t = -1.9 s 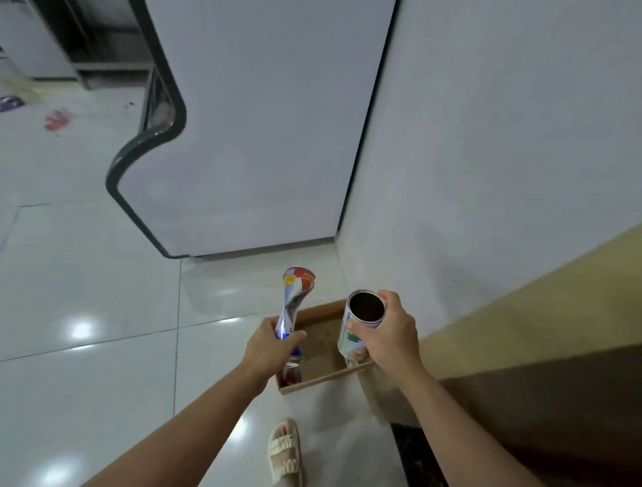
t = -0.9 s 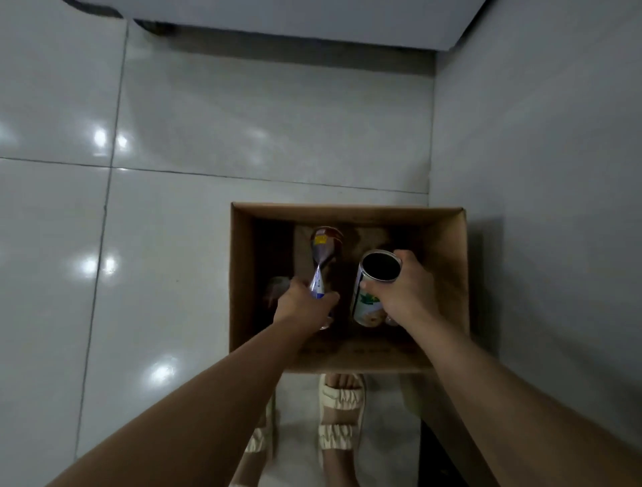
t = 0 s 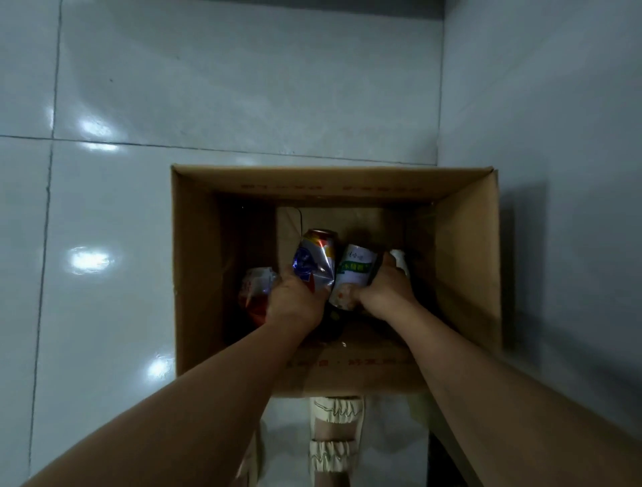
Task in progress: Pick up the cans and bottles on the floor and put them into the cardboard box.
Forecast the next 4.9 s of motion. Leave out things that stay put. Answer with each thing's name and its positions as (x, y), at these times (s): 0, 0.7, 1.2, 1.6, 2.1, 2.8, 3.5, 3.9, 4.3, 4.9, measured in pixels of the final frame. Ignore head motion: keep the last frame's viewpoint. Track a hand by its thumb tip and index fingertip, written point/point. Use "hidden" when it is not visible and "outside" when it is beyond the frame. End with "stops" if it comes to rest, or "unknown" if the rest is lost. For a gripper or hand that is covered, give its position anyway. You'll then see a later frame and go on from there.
crushed blue, silver and red can: (314, 263) (289, 312) (289, 312) hidden hidden hidden hidden hidden hidden hidden
open white and green can: (353, 275) (345, 291) (345, 291) hidden hidden hidden hidden hidden hidden hidden

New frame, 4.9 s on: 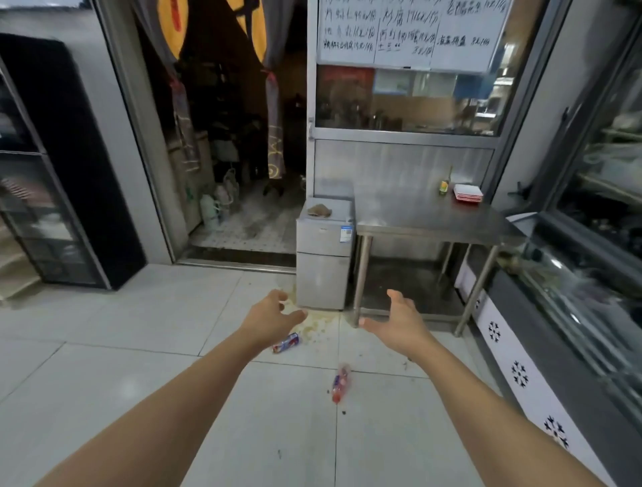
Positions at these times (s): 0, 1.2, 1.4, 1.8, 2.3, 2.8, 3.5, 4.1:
tall blue, silver and red can: (286, 343) (286, 343) (286, 343) (286, 343) (286, 343) (286, 342) (305, 332) (321, 362)
left hand: (306, 308)/(286, 294) (283, 220)/(280, 219) (288, 225)/(285, 225) (293, 253)/(288, 254) (291, 316)/(286, 312) (285, 346)/(284, 336) (301, 336)/(302, 328) (318, 367)/(319, 357)
right hand: (357, 317)/(387, 290) (301, 221)/(318, 219) (301, 226)/(316, 225) (304, 251)/(320, 252) (299, 308)/(314, 309) (299, 341)/(312, 343) (316, 340)/(331, 347) (332, 376)/(351, 382)

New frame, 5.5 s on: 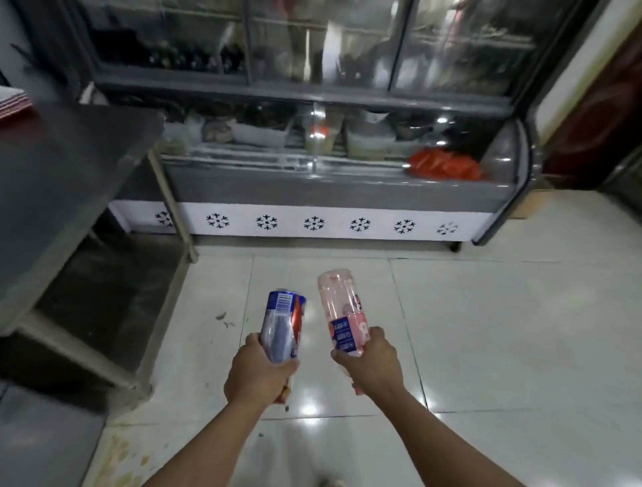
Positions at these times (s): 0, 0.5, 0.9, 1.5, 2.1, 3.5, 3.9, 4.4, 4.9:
tall blue, silver and red can: (281, 339) (549, 308) outside outside outside outside outside outside outside
clear pink plastic bottle: (346, 320) outside outside outside outside outside outside outside outside
left hand: (299, 356)/(268, 343) (574, 337)/(524, 303) outside outside outside outside outside outside outside
right hand: (329, 350)/(360, 334) (634, 345)/outside outside outside outside outside outside outside outside

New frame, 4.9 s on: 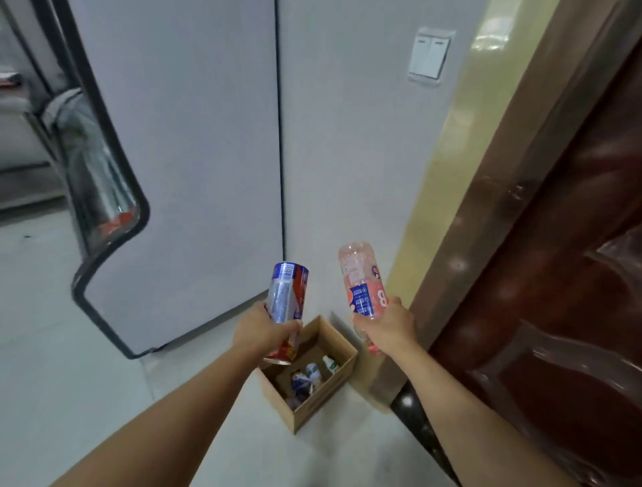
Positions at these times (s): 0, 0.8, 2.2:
tall blue, silver and red can: (286, 310) (292, 316) (293, 379)
clear pink plastic bottle: (364, 291) (328, 291) (301, 370)
left hand: (300, 321)/(273, 307) (304, 314)/(285, 323) (306, 381)/(292, 385)
right hand: (351, 315)/(380, 304) (325, 305)/(338, 297) (310, 373)/(317, 367)

